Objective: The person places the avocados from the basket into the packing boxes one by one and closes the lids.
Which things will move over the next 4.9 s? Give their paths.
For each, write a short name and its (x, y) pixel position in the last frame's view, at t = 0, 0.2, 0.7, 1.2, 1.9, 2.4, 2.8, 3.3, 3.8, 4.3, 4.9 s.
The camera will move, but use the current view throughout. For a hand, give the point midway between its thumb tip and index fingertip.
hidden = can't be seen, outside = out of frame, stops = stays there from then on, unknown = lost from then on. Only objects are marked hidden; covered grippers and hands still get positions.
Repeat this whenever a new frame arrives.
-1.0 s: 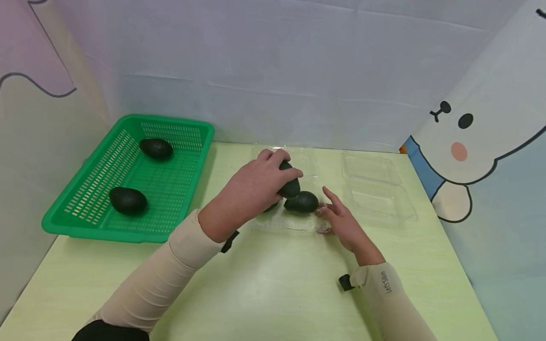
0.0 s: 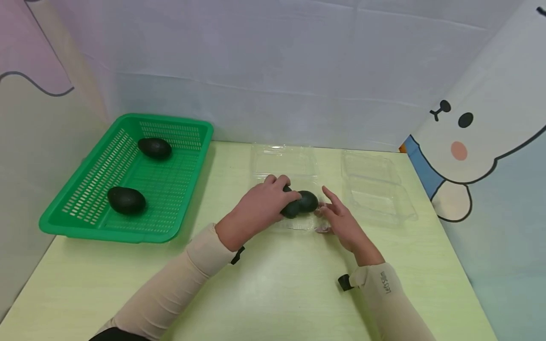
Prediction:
dark green avocado: (289, 205) (289, 208) (288, 216) (288, 219) (289, 219) (290, 217) (290, 220) (290, 220) (290, 218) (284, 217) (284, 217)
left hand: (290, 209) (291, 212) (290, 215) (287, 212) (288, 213) (287, 211) (287, 211) (288, 211) (287, 212) (279, 183) (263, 167)

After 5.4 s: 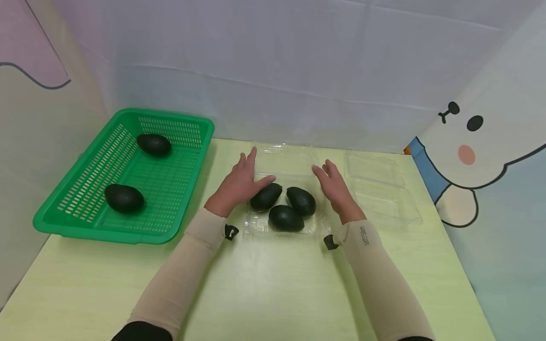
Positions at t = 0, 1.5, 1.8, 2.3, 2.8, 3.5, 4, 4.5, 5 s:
left hand: (263, 162) (262, 150) (263, 147) (262, 143) (258, 147) (259, 155) (257, 160) (253, 157) (256, 162)

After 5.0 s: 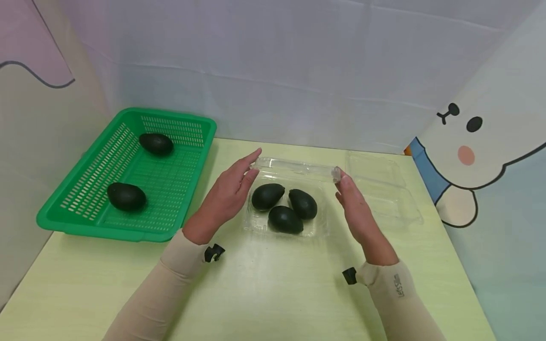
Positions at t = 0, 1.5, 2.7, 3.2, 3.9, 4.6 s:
left hand: (258, 161) (258, 178) (261, 196) (261, 201) (261, 203) (260, 207)
right hand: (338, 173) (329, 186) (323, 199) (322, 204) (321, 206) (321, 209)

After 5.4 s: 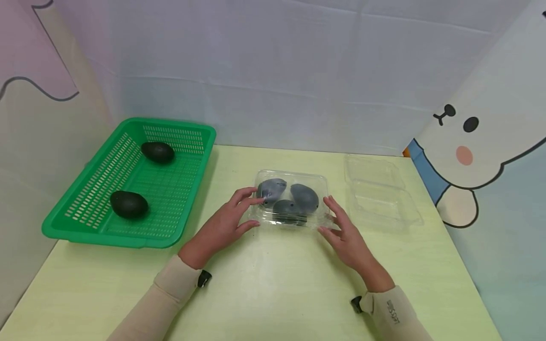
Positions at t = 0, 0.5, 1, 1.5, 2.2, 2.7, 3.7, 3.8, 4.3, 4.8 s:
left hand: (260, 213) (258, 209) (256, 207) (256, 208) (250, 203) stops

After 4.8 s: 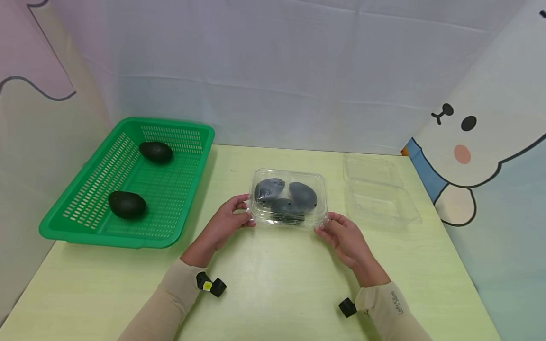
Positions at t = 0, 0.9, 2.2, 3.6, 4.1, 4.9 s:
dark green avocado: (288, 210) (288, 210) (288, 210) (283, 205) (281, 194) (280, 191)
clear plastic clamshell box: (288, 198) (288, 198) (289, 199) (284, 191) (282, 182) (282, 180)
left hand: (250, 205) (251, 207) (250, 207) (247, 199) (245, 189) (243, 182)
right hand: (323, 220) (323, 220) (323, 220) (319, 210) (316, 198) (319, 198)

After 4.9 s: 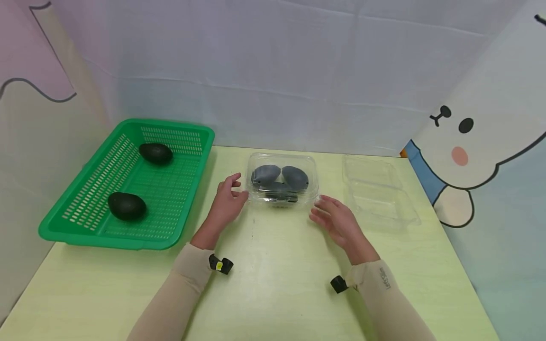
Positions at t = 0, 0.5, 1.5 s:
left hand: (243, 183) (248, 182) (187, 146)
right hand: (319, 199) (345, 199) (413, 191)

